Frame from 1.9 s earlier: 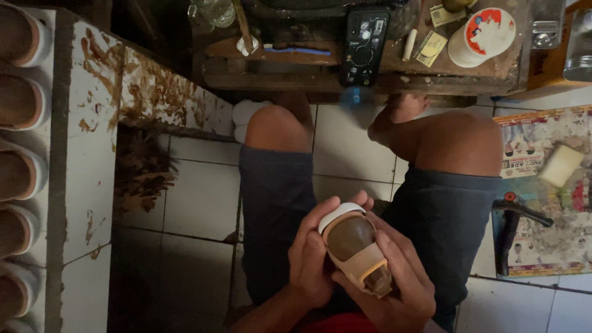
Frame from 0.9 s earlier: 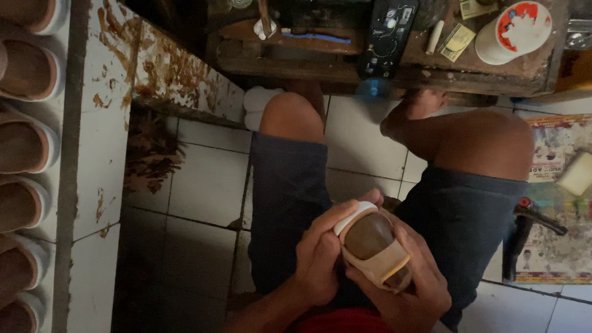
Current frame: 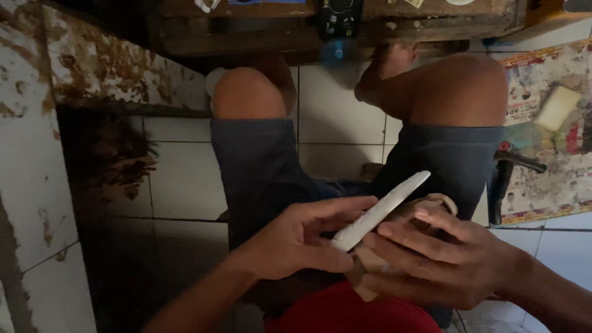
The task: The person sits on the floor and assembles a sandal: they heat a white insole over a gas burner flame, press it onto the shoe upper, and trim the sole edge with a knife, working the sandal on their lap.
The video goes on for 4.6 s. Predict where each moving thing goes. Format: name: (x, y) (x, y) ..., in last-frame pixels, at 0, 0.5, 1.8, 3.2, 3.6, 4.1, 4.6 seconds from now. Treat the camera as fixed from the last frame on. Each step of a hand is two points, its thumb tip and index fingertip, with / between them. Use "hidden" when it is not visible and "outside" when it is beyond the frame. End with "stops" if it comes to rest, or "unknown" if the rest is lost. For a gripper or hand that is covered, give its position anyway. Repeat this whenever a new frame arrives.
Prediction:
tan sandal with white sole on a last: (388, 231) (388, 276) (358, 274) (370, 191) (372, 159) (382, 89) (382, 87)
left hand: (349, 259)/(371, 201) (356, 260)/(380, 232) (336, 260)/(348, 241) (384, 204)/(370, 159) (364, 164)/(341, 111) (385, 117)/(399, 42) (394, 94)/(392, 46)
right hand: (411, 298)/(386, 286) (412, 279)/(413, 238) (361, 274)/(386, 224) (360, 225)/(346, 222) (374, 209)/(374, 173) (396, 116)/(427, 71) (402, 113)/(425, 81)

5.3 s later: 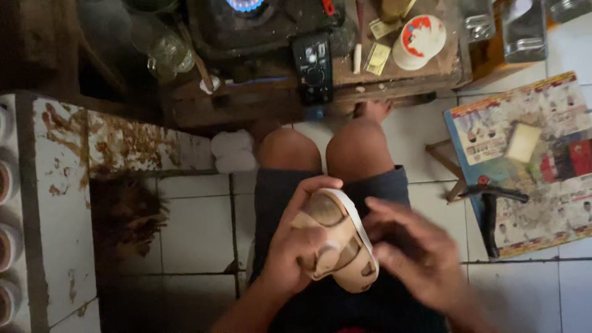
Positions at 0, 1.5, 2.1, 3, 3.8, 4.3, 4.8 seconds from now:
tan sandal with white sole on a last: (338, 240) (335, 241) (346, 237) (371, 245) (350, 226) (344, 220) (343, 221)
black metal cobbler's hammer: (491, 202) (491, 202) (491, 202) (491, 202) (439, 200) (451, 231) (451, 257)
left hand: (317, 237)/(333, 188) (320, 238)/(323, 190) (383, 266)/(348, 202) (373, 252)/(354, 184) (341, 220)/(351, 182) (334, 209)/(352, 179) (324, 202)/(342, 176)
right hand: (369, 254)/(369, 205) (387, 257)/(387, 208) (349, 296)/(373, 212) (437, 210)/(430, 193) (409, 196)/(388, 188) (399, 230)/(383, 213) (419, 263)/(392, 246)

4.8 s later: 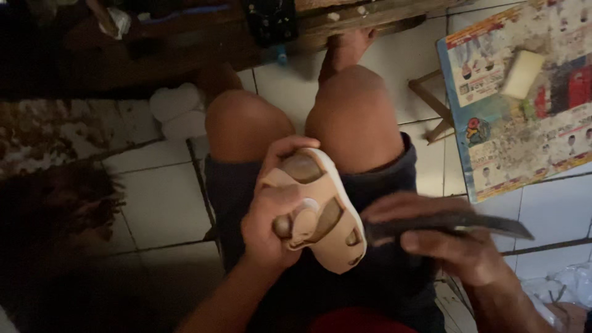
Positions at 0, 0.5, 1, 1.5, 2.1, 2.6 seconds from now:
tan sandal with white sole on a last: (319, 211) (321, 208) (364, 269) (343, 238) (328, 247) (327, 239)
black metal cobbler's hammer: (446, 229) (450, 262) (492, 239) (442, 191) (446, 199) (444, 264)
left hand: (292, 191)/(314, 146) (278, 185)/(299, 142) (300, 205)/(341, 209) (365, 273)/(349, 223) (334, 224)/(340, 205) (322, 208)/(332, 196)
right hand: (410, 242)/(378, 221) (408, 253)/(390, 221) (478, 234)/(412, 203) (414, 221)/(378, 214) (403, 227)/(374, 205) (392, 266)/(372, 239)

